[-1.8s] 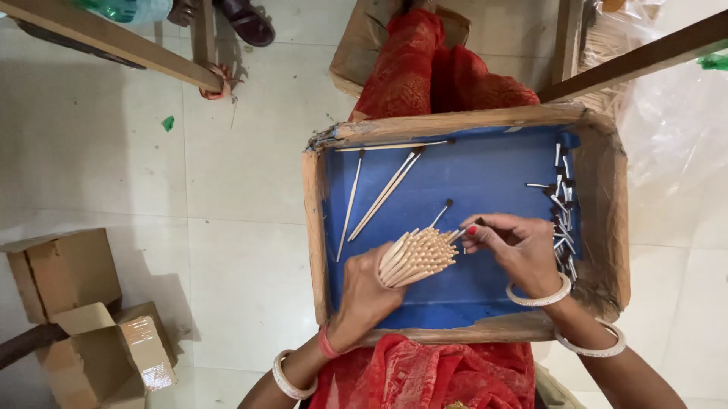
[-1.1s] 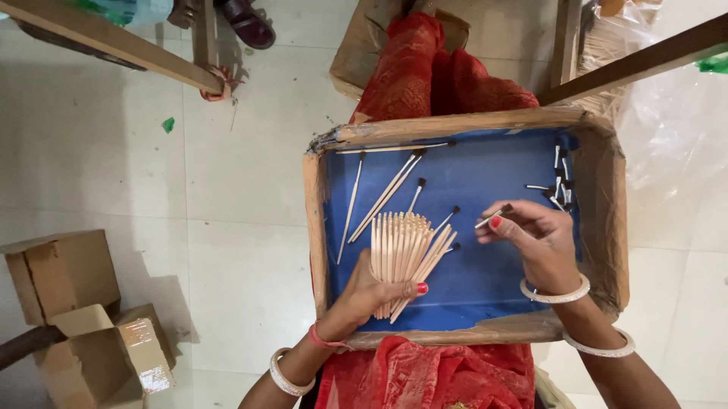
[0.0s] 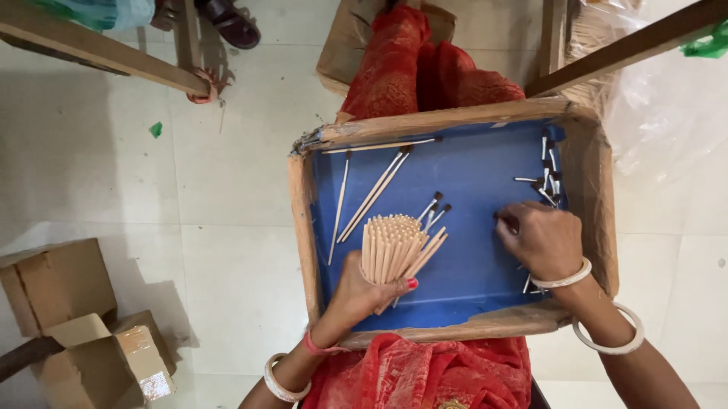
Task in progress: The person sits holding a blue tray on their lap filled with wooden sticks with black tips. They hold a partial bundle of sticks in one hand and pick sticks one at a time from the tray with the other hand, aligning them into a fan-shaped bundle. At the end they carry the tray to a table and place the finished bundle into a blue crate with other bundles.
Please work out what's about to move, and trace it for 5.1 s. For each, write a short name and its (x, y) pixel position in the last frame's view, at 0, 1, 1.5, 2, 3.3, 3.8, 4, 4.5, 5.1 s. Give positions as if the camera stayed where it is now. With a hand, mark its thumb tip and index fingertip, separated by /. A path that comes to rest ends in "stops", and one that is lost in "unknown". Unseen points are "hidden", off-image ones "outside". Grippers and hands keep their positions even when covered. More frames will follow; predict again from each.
bundle of wooden sticks: (392, 250) (395, 255) (393, 249) (402, 262) (425, 257) (407, 258) stops
black-tipped brush head: (500, 216) (463, 240) (457, 226) (457, 226) hidden hidden hidden hidden hidden
black-tipped brush head: hidden hidden hidden hidden hidden (500, 217) (484, 217) (477, 223) (465, 232)
left hand: (413, 285)/(408, 272) (414, 290)/(401, 263) (408, 277)/(402, 263) (420, 298)/(421, 275) (435, 295)/(430, 265) (424, 287)/(423, 270) (423, 289)/(424, 274) (424, 294)/(425, 282) (417, 275)/(409, 260)
right hand: (500, 223)/(502, 213) (472, 239)/(465, 230) (529, 189)/(533, 184) (483, 228)/(477, 217) (533, 231)/(532, 222) (499, 230)/(496, 227) (486, 226)/(480, 213) (483, 225)/(477, 213) (486, 232)/(477, 217)

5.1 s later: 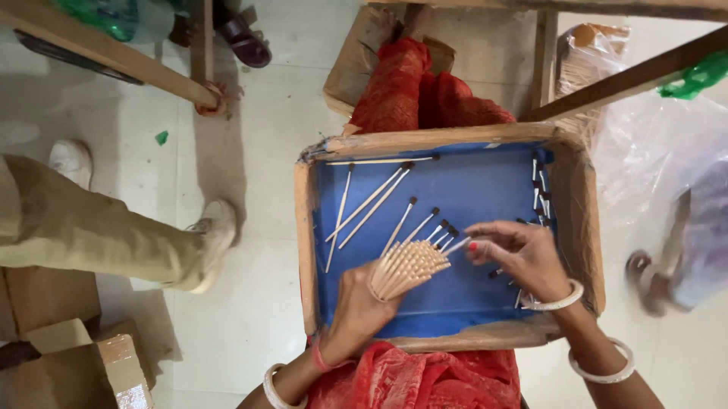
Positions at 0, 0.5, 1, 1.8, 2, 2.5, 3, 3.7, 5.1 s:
black-tipped brush head: hidden hidden (471, 238) (467, 240) (469, 245) (453, 242) hidden hidden hidden
left hand: (413, 283)/(405, 269) (411, 291)/(402, 275) (421, 299)/(416, 287) (419, 295)/(410, 275) (419, 296)/(411, 276) (409, 280)/(401, 256) (417, 298)/(412, 274) (419, 303)/(412, 269) (399, 284)/(395, 263)
right hand: (479, 244)/(470, 230) (500, 248)/(500, 237) (484, 235)/(485, 222) (484, 236)/(485, 227) (485, 242)/(484, 231) (460, 260)/(457, 230) (533, 286)/(511, 269) (494, 240)/(490, 234) (492, 262)/(490, 245)

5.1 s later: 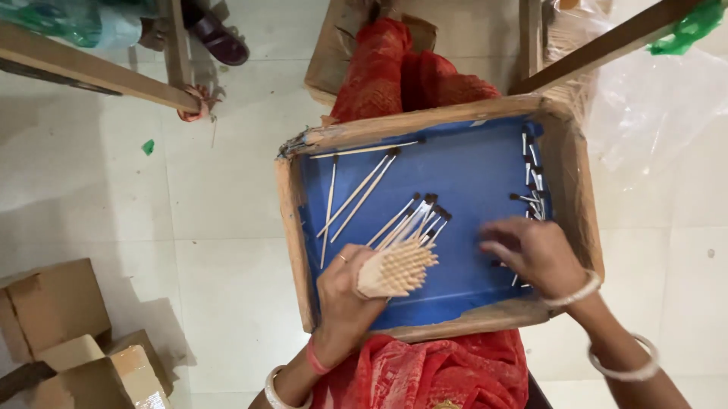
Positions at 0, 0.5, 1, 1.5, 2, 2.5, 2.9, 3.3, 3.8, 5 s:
bundle of wooden sticks: (395, 270) (397, 263) (404, 266) (403, 264) (414, 275) (406, 268) (404, 269) (400, 269) (398, 267) (402, 260)
black-tipped brush head: hidden (492, 249) (473, 242) (460, 243) hidden hidden hidden hidden hidden hidden
black-tipped brush head: hidden hidden hidden hidden (519, 202) (503, 209) (474, 231) (481, 231) (478, 241) hidden
left hand: (391, 277)/(385, 257) (412, 296)/(411, 277) (421, 303)/(420, 271) (417, 291)/(416, 262) (428, 302)/(430, 284) (415, 297)/(415, 273) (421, 299)/(415, 279) (413, 299)/(412, 267) (417, 301)/(415, 274) (423, 294)/(420, 273)
right hand: (487, 249)/(484, 232) (500, 263)/(498, 241) (475, 245)/(466, 241) (459, 246)/(450, 242) (529, 211)/(524, 197) (504, 217)/(505, 207) (487, 229)/(485, 219) (490, 230)/(486, 221) (486, 242)/(484, 234) (508, 248)/(507, 236)

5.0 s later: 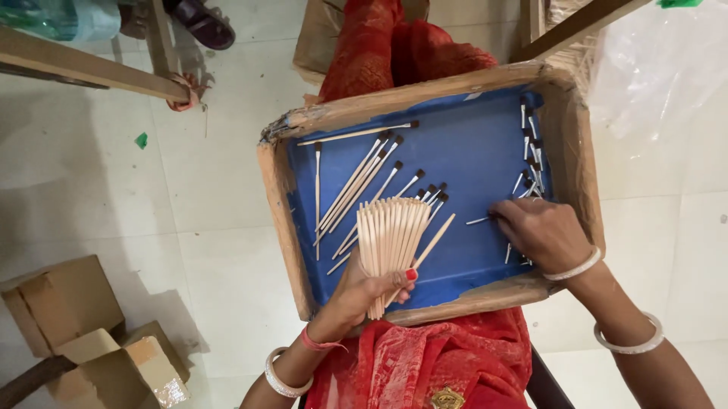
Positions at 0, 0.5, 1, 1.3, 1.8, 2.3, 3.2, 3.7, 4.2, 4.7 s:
bundle of wooden sticks: (389, 243) (390, 249) (396, 253) (400, 248) (381, 244) (390, 253) (385, 247) (390, 251) (401, 253) (367, 238)
black-tipped brush head: hidden (487, 214) (474, 230) (457, 231) hidden hidden hidden hidden hidden hidden
black-tipped brush head: hidden hidden hidden hidden hidden hidden hidden (474, 228) (459, 232) hidden
left hand: (412, 276)/(410, 254) (408, 282)/(402, 251) (407, 290)/(409, 258) (409, 278)/(405, 254) (400, 275)/(392, 258) (410, 287)/(404, 250) (404, 280)/(405, 255) (409, 290)/(411, 258) (412, 283)/(407, 260) (389, 262)/(388, 242)
right hand: (500, 222)/(498, 211) (494, 219)/(489, 205) (481, 221)/(474, 220) (464, 228)/(458, 220) (472, 230)/(471, 217) (476, 222)/(468, 218) (506, 222)/(500, 202) (492, 222)/(482, 212) (473, 226)/(465, 221) (526, 204)/(522, 197)

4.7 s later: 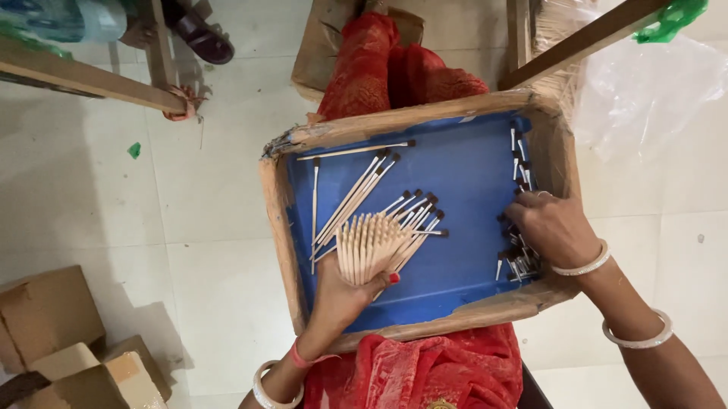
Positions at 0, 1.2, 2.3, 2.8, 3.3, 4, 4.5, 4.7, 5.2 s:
bundle of wooden sticks: (367, 248) (389, 256) (381, 258) (377, 255) (381, 260) (371, 250) (382, 259) stops
black-tipped brush head: hidden hidden hidden (482, 223) (466, 230) (453, 257) stops
left hand: (389, 272)/(387, 253) (411, 287)/(407, 271) (388, 270)/(390, 252) (406, 287)/(399, 259) (407, 294)/(402, 257) (391, 266)/(381, 247) (410, 287)/(406, 271) (410, 290)/(406, 281) (408, 290)/(404, 275)
right hand: (520, 219)/(516, 212) (453, 239)/(452, 234) (516, 221)/(511, 207) (492, 234)/(495, 221) (472, 230)/(468, 220) (512, 245)/(520, 238) (485, 232)/(485, 218) (479, 247)/(479, 238) (480, 239)/(469, 232)

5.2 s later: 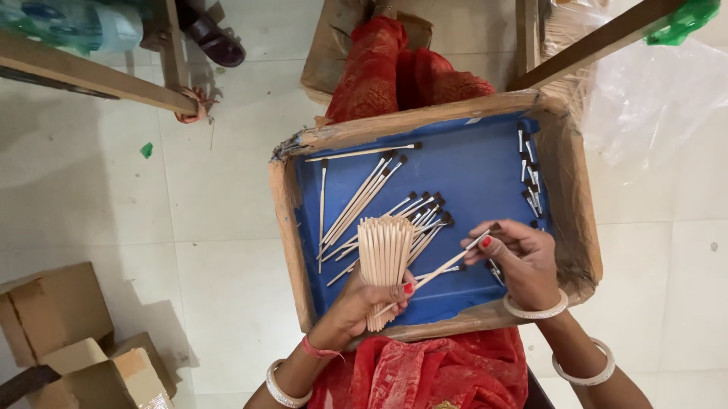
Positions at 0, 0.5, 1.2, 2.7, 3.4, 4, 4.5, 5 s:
bundle of wooden sticks: (383, 260) (381, 259) (378, 251) (385, 253) (393, 264) (415, 272) (385, 254) (392, 263)
black-tipped brush head: (481, 237) (480, 243) (459, 232) (459, 232) hidden hidden hidden hidden
black-tipped brush head: hidden hidden hidden (486, 261) (466, 241) (452, 244) hidden hidden
black-tipped brush head: hidden hidden hidden hidden hidden hidden (480, 255) (461, 239)
left hand: (413, 290)/(409, 274) (406, 292)/(405, 272) (402, 279)/(400, 253) (389, 266)/(387, 245) (411, 290)/(413, 262) (398, 287)/(411, 264) (396, 278)/(390, 261) (408, 288)/(409, 266)
right hand: (486, 240)/(475, 232) (481, 247)/(471, 239) (507, 241)/(508, 233) (488, 263)/(497, 259) (479, 234)/(472, 230) (461, 239)/(454, 232) (483, 266)/(484, 249) (470, 235)/(463, 227)

